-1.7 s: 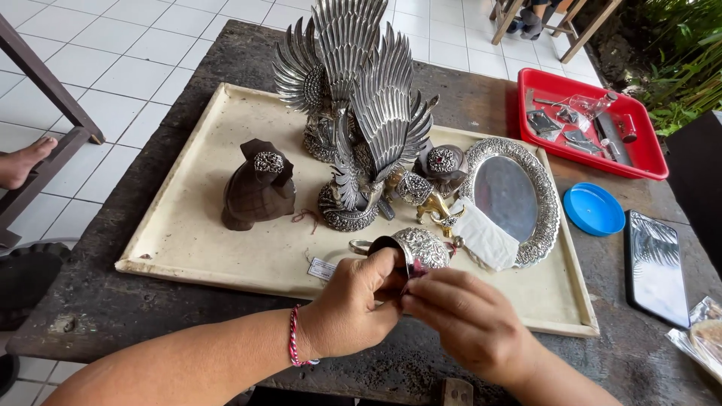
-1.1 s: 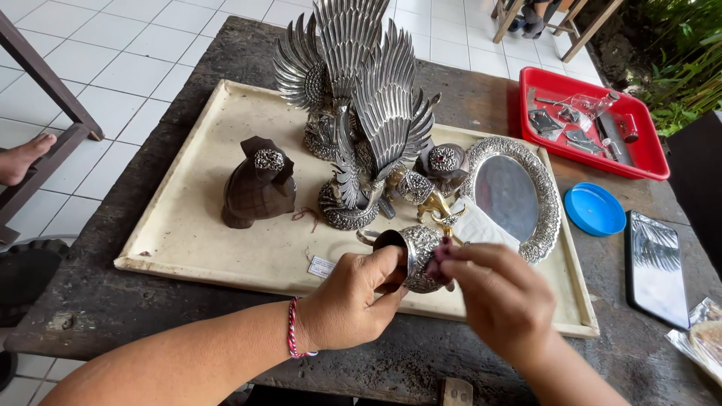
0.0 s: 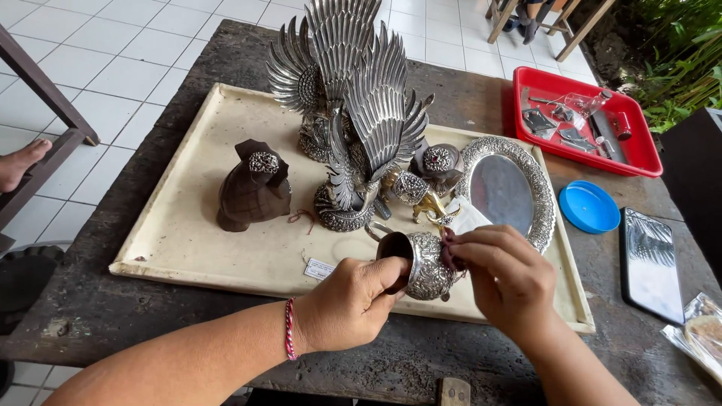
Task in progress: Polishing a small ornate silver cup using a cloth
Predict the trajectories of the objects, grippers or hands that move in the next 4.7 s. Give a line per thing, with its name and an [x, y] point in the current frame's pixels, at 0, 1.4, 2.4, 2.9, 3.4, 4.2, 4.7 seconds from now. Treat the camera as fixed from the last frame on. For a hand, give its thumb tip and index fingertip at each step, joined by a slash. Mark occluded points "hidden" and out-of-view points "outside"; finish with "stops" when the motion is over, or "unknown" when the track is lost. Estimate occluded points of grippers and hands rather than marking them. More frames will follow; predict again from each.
small ornate silver cup: [419, 265] [415, 258] [413, 261] [413, 261] [417, 264] [418, 254] [408, 246]
small maroon polishing cloth: [450, 250] [424, 274] [435, 270] [417, 275] [447, 257] [443, 246] [409, 281]
left hand: [384, 289]/[402, 288] [406, 284]/[420, 275] [398, 285]/[390, 293] [375, 289]/[400, 293] [376, 287]/[392, 296] [377, 275]/[410, 279] [379, 273]/[405, 271]
right hand: [465, 253]/[454, 251] [447, 301]/[427, 288] [453, 288]/[432, 280] [434, 316]/[411, 295] [455, 262]/[445, 255] [456, 248]/[445, 249] [425, 295]/[419, 282]

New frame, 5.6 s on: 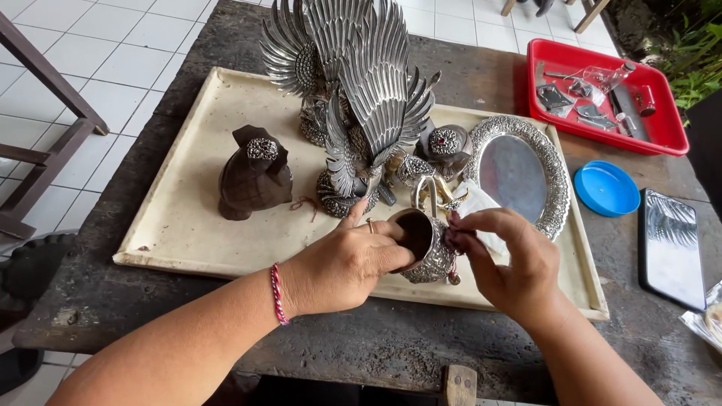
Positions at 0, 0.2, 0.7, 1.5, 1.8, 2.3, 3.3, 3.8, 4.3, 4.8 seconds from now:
small maroon polishing cloth: [455, 235] [424, 269] [452, 240] [452, 234] [442, 242] [451, 231] [428, 260] [450, 235] [436, 253] [424, 271]
left hand: [376, 252]/[403, 268] [374, 261]/[407, 269] [374, 253]/[396, 267] [375, 254]/[389, 268] [374, 250]/[389, 265] [379, 257]/[390, 271] [371, 254]/[394, 263] [375, 251]/[397, 261] [373, 260]/[405, 265] [380, 260]/[408, 270]
right hand: [460, 236]/[465, 224] [440, 279]/[438, 271] [454, 241]/[455, 225] [455, 238]/[451, 228] [449, 242]/[444, 234] [460, 230]/[454, 222] [439, 265]/[430, 254] [463, 235]/[452, 226] [455, 257]/[440, 247] [434, 276]/[428, 265]

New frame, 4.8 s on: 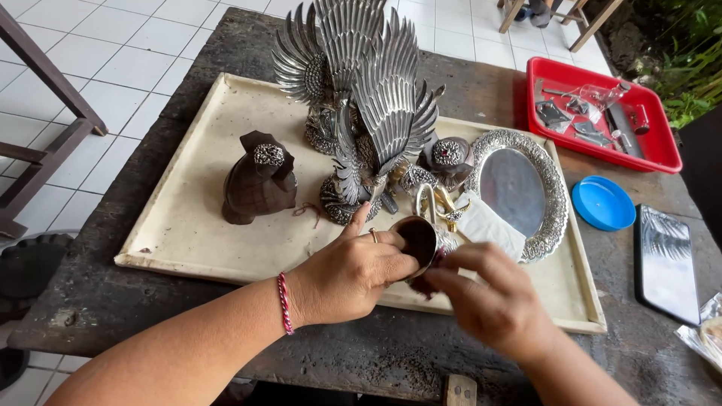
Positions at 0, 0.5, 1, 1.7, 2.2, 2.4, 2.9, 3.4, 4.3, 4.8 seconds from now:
small maroon polishing cloth: [428, 280] [459, 240] [452, 244] [457, 250] [444, 256] [452, 250] [456, 244] [433, 266] [418, 280] [431, 266]
left hand: [383, 268]/[411, 278] [400, 269]/[402, 271] [403, 266]/[394, 268] [399, 265]/[391, 267] [400, 263]/[396, 272] [402, 268]/[403, 274] [404, 268]/[401, 272] [402, 267]/[400, 271] [378, 267]/[414, 271] [372, 266]/[381, 277]
right hand: [438, 284]/[431, 273] [465, 238]/[457, 237] [462, 242]/[450, 239] [462, 245]/[457, 246] [457, 253]/[445, 255] [459, 245]/[448, 247] [461, 239]/[452, 240] [443, 260]/[430, 268] [426, 291]/[421, 277] [440, 273]/[438, 264]

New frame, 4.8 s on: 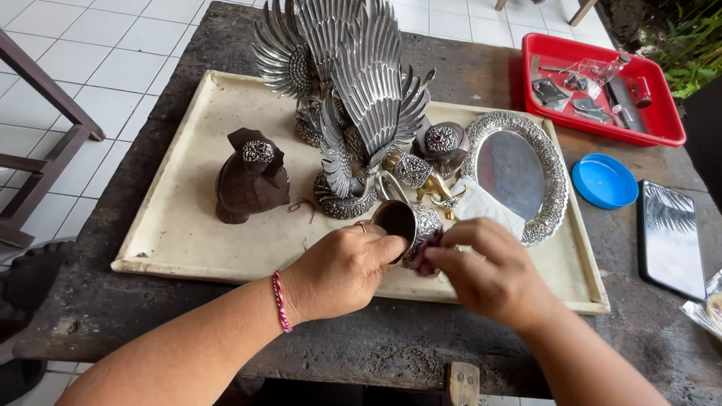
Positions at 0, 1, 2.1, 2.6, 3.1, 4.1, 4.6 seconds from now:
small ornate silver cup: [407, 231] [402, 251] [415, 267] [406, 258] [402, 250] [410, 259] [414, 267]
small maroon polishing cloth: [426, 255] [434, 246] [442, 246] [434, 253] [415, 276] [446, 244] [446, 244]
left hand: [368, 258]/[377, 268] [407, 291]/[384, 281] [414, 310]/[387, 295] [418, 299]/[388, 283] [419, 295]/[388, 284] [410, 300]/[403, 275] [409, 308]/[387, 294]
right hand: [435, 262]/[433, 253] [437, 241]/[434, 242] [453, 242]/[444, 239] [429, 253]/[428, 252] [414, 276]/[408, 280] [439, 244]/[438, 242] [447, 241]/[455, 259]

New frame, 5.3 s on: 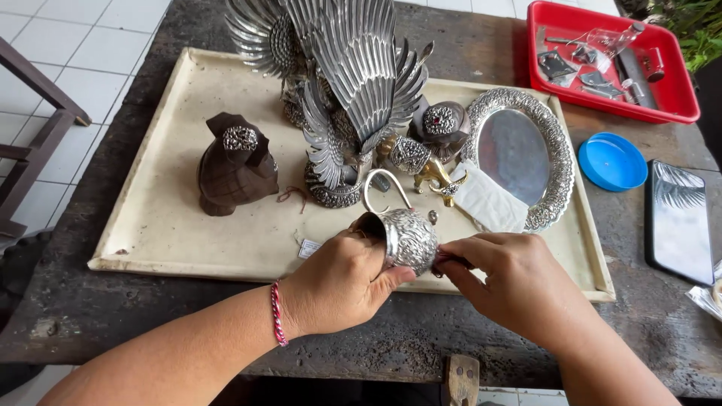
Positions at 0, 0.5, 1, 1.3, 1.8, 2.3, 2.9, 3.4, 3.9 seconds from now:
small ornate silver cup: [400, 240] [403, 245] [404, 246] [404, 244] [399, 241] [403, 243] [403, 244] [410, 255] [413, 257]
small maroon polishing cloth: [442, 263] [461, 245] [496, 209] [443, 261] [439, 271] [480, 226] [468, 229] [476, 223] [443, 228]
left hand: [411, 275]/[382, 270] [415, 281]/[384, 272] [414, 281]/[402, 266] [415, 279]/[406, 258] [413, 273]/[398, 258] [415, 280]/[392, 265] [415, 277]/[396, 267] [419, 296]/[394, 284] [417, 301]/[401, 281]
right hand: [442, 267]/[437, 255] [461, 251]/[453, 235] [506, 208]/[500, 209] [440, 269]/[452, 275] [437, 285]/[430, 252] [484, 222]/[474, 221] [473, 229]/[462, 226] [477, 225]/[467, 221] [441, 222]/[455, 240]

